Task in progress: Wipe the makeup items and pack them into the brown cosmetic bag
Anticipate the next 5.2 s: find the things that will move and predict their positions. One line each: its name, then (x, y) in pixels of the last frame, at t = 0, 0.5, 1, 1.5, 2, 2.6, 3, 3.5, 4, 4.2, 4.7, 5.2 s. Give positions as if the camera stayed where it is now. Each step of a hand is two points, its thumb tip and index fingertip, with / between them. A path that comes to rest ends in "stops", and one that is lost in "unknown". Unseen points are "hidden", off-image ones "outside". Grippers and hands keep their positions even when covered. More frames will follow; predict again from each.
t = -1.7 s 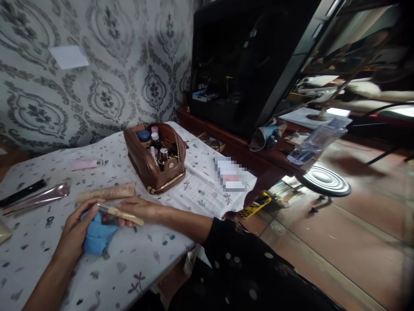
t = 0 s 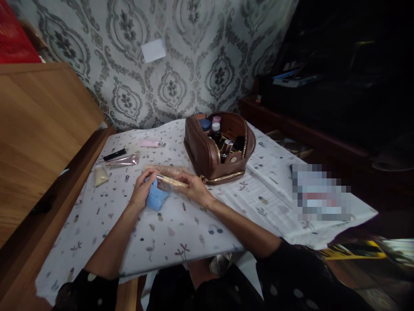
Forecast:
blue cleaning cloth: (156, 196) (158, 194) (161, 199) (159, 196) (160, 198) (155, 194) (164, 201) (161, 217) (165, 220) (167, 221) (209, 169) (207, 157)
slim beige tube with silver cap: (171, 181) (169, 179) (170, 186) (171, 186) (168, 186) (170, 191) (168, 185) (169, 201) (172, 205) (186, 202) (263, 121) (226, 129)
left hand: (157, 173)/(158, 174) (153, 171)/(156, 171) (162, 179)/(164, 181) (156, 174)/(158, 178) (155, 176)/(157, 177) (145, 170)/(151, 176) (156, 172)/(163, 175) (172, 185)/(173, 191) unknown
right hand: (173, 187)/(172, 182) (175, 184)/(172, 182) (172, 183)/(177, 197) (171, 187)/(174, 191) (169, 185)/(178, 193) (168, 190)/(171, 196) (169, 189)/(170, 193) (175, 178)/(173, 181) (181, 182)/(176, 176) (199, 182)/(194, 176) (304, 91)/(291, 95) (230, 109)/(229, 109)

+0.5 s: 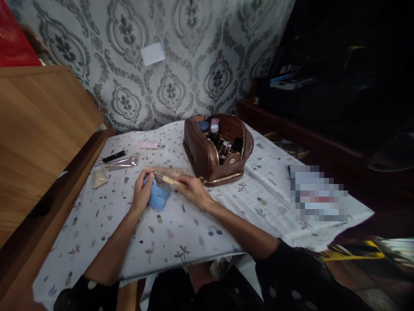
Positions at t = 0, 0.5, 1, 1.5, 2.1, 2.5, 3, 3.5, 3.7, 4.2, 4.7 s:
blue cleaning cloth: (157, 195) (160, 201) (159, 198) (159, 199) (154, 196) (163, 203) (161, 218) (165, 222) (167, 223) (208, 170) (205, 159)
slim beige tube with silver cap: (168, 181) (169, 188) (170, 187) (167, 188) (169, 192) (167, 186) (168, 202) (172, 206) (185, 204) (260, 123) (224, 131)
left hand: (153, 173)/(155, 173) (161, 180)/(163, 183) (155, 176)/(157, 179) (154, 177)/(156, 179) (145, 171)/(150, 178) (155, 173)/(162, 177) (171, 187)/(172, 193) unknown
right hand: (174, 185)/(171, 184) (171, 184)/(176, 199) (170, 189)/(173, 192) (169, 187)/(177, 195) (167, 192)/(170, 198) (169, 191)/(169, 195) (174, 180)/(172, 183) (180, 183)/(175, 178) (197, 183)/(193, 177) (299, 94)/(287, 98) (228, 111)/(227, 111)

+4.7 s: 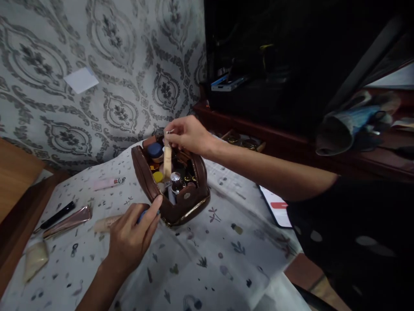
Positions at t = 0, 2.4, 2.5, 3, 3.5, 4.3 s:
blue cleaning cloth: (142, 215) hidden hidden (140, 231) (115, 253) (63, 238)
slim beige tube with silver cap: (168, 159) (159, 180) (159, 180) hidden hidden hidden
black tube with silver cap: (57, 216) (57, 216) (57, 216) (57, 216) (57, 216) (66, 210)
left hand: (155, 213)/(163, 193) (157, 214)/(161, 193) (156, 214)/(161, 194) (144, 231)/(143, 211) (106, 228)/(112, 222) (64, 215)/(63, 214)
right hand: (164, 137)/(164, 137) (162, 169)/(159, 171) (163, 167)/(159, 170) (137, 159)/(141, 164) (97, 256)/(128, 252) (112, 243)/(127, 245)

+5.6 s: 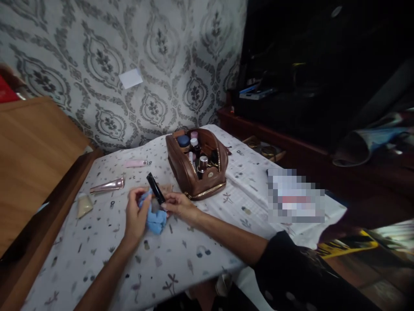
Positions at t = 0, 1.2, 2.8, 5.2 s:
blue cleaning cloth: (154, 217) hidden (145, 225) (136, 223)
black tube with silver cap: (156, 189) (145, 205) (148, 198) (145, 201)
right hand: (160, 207)/(159, 202) (156, 223)/(151, 214) (153, 212)/(154, 207) (156, 221)/(157, 206)

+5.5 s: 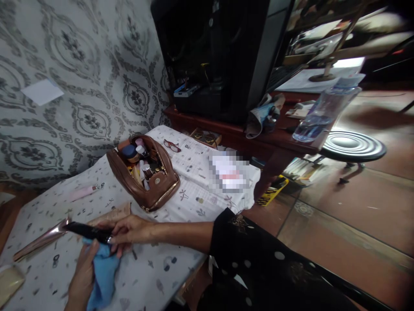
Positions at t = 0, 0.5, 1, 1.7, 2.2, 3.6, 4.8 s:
blue cleaning cloth: (103, 275) (102, 274) (93, 270) (93, 270) (91, 290) (121, 254) (103, 203)
black tube with silver cap: (89, 232) (90, 237) (98, 238) (96, 232) (105, 224) (141, 246) (135, 192)
left hand: (100, 235)/(102, 229) (96, 232)/(101, 231) (80, 231)/(86, 230) (86, 232)/(95, 232) (98, 238)/(117, 243) (114, 231)/(117, 226) (87, 171)/(95, 172)
right hand: (101, 247)/(110, 242) (102, 251)/(113, 248) (110, 245)/(114, 237) (104, 237)/(114, 223) (105, 223)/(112, 218) (109, 256)/(110, 247) (131, 199)/(137, 193)

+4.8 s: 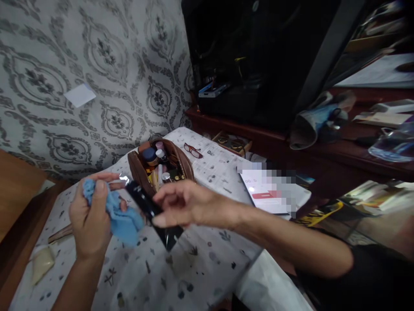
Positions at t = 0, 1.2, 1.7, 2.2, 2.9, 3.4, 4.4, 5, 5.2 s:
blue cleaning cloth: (118, 216) (133, 202) (134, 203) (123, 218) (61, 275) (71, 279) (97, 288) (102, 294) (103, 296)
short wide cream tube: (42, 263) (42, 263) (42, 263) (42, 263) (34, 264) (60, 263) (114, 260) (117, 260) (123, 261)
left hand: (106, 180)/(114, 180) (140, 191)/(145, 181) (140, 190)/(145, 181) (129, 206)/(134, 199) (49, 258)/(37, 264) unknown

